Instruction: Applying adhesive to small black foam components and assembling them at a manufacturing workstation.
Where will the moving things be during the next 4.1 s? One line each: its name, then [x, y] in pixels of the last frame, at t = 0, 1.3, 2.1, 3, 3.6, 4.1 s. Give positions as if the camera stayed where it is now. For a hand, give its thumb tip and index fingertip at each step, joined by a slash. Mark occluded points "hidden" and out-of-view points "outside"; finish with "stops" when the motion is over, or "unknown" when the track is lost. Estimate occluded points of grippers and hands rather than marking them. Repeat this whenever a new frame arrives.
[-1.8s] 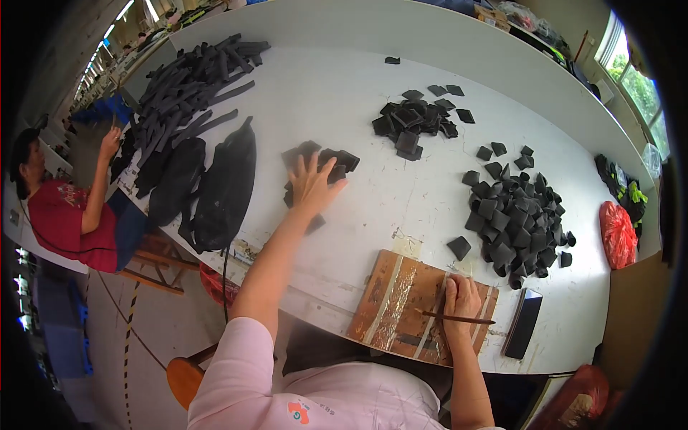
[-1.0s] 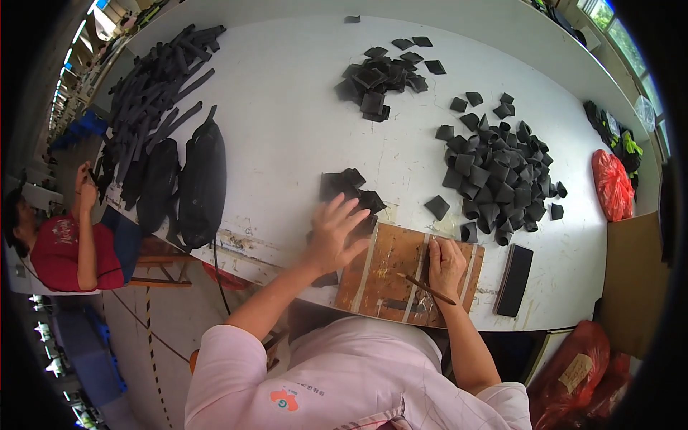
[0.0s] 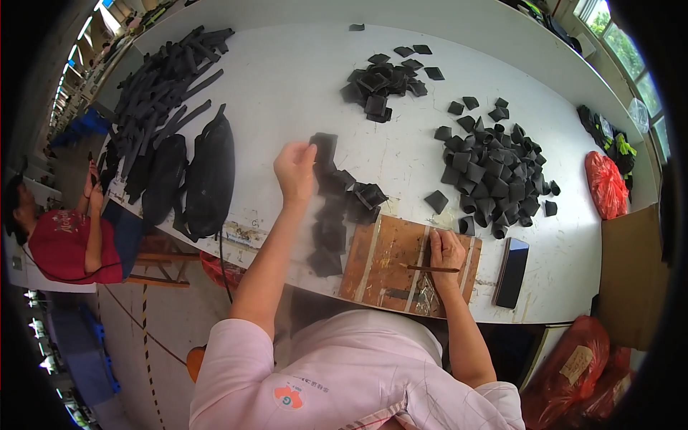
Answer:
small black foam sleeve: [313, 157] [424, 278] [429, 278] [442, 259] [445, 266] [441, 257]
left hand: [315, 150]/[312, 150] [417, 287]/[417, 284] [414, 265]/[417, 253] [432, 248]/[433, 247] [442, 263]/[452, 262] [438, 248]/[447, 250]
right hand: [435, 232]/[437, 239] [422, 296]/[431, 286] [448, 275]/[440, 288] [429, 268]/[445, 255] [436, 263]/[446, 253] [433, 269]/[446, 260]

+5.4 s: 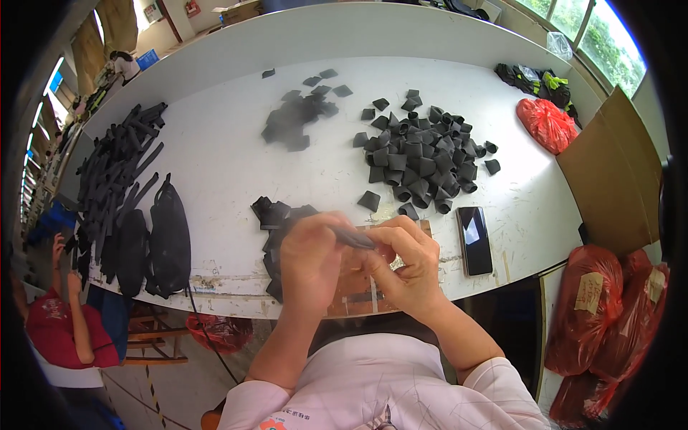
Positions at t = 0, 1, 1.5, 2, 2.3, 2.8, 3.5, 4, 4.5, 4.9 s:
small black foam sleeve: [354, 238] [360, 239] [369, 264] [364, 281] [374, 288] hidden hidden hidden hidden hidden
small black foam sleeve: hidden hidden hidden hidden hidden hidden [335, 283] [355, 287] [358, 287] [363, 270]
left hand: [330, 235]/[338, 225] [356, 241]/[352, 236] [367, 290]/[355, 271] [367, 297]/[357, 296] [364, 304]/[359, 307] [270, 291]/[264, 284] [325, 288]/[326, 288] [351, 301]/[345, 300] [346, 293]/[341, 282] [341, 263]/[341, 249]
right hand: [360, 255]/[366, 239] [370, 246]/[371, 241] [384, 271]/[377, 288] [369, 303]/[378, 291] [388, 299]/[384, 292] [430, 232]/[429, 228] [345, 298]/[350, 293] [353, 307]/[370, 284] [367, 288]/[364, 280] [373, 252]/[376, 274]

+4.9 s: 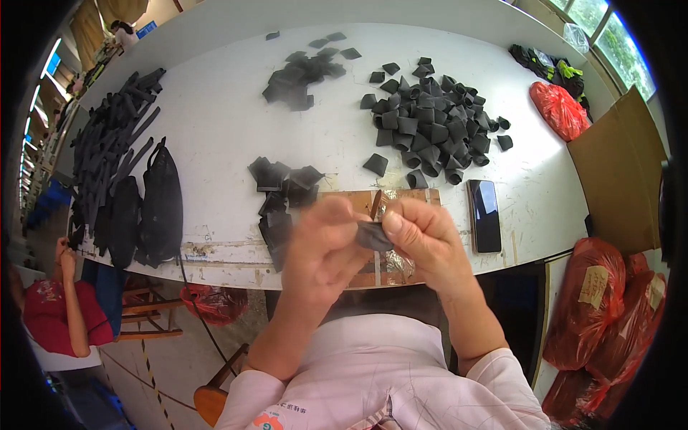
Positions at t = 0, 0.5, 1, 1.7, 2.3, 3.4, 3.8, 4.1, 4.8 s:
small black foam sleeve: [373, 235] [379, 206] [358, 201] [385, 194] hidden hidden hidden hidden hidden
small black foam sleeve: hidden hidden hidden hidden [286, 250] [336, 238] [359, 238] [363, 233] [358, 245]
left hand: [348, 227]/[348, 210] [368, 199]/[365, 167] [325, 202]/[333, 190] [347, 199]/[344, 194] [293, 254]/[281, 243] [332, 248]/[330, 249] [353, 250]/[346, 237] [359, 250]/[357, 247] [361, 259]/[359, 258]
right hand: [387, 214]/[388, 242] [386, 206]/[393, 186] [372, 215]/[381, 201] [419, 178]/[411, 176] [369, 252]/[365, 264] [345, 255]/[346, 244] [373, 251]/[375, 243] [370, 252]/[373, 244] [364, 259]/[366, 252]

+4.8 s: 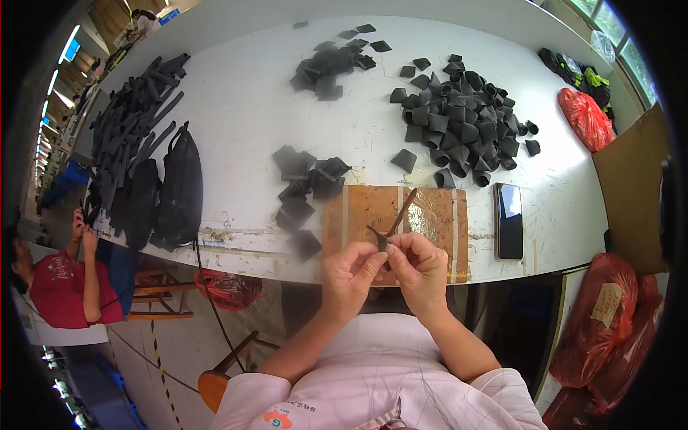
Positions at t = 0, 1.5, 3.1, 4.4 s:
small black foam sleeve: [381, 241] [381, 252] [388, 196] [391, 206]
left hand: [383, 255]/[381, 254] [368, 253]/[366, 238] [370, 190]/[375, 184] [363, 211]/[360, 206]
right hand: [386, 255]/[388, 248] [389, 247]/[391, 243] [385, 226]/[408, 186] [403, 218]/[408, 200]

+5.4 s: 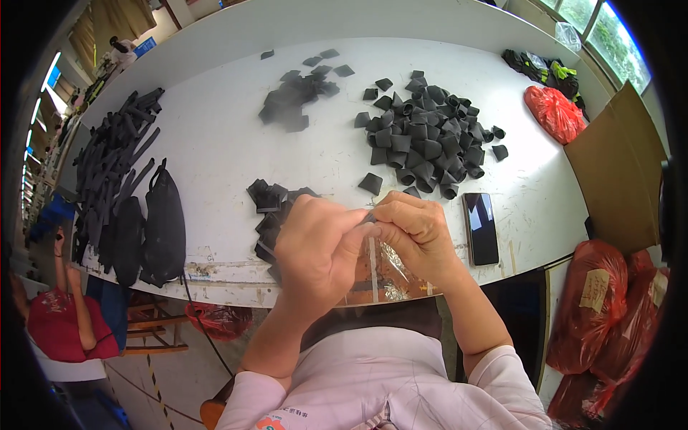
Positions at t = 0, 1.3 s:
small black foam sleeve: [369, 219] [383, 251]
left hand: [360, 226]/[359, 214] [378, 272]/[369, 255]
right hand: [369, 238]/[370, 223] [396, 254]/[382, 274]

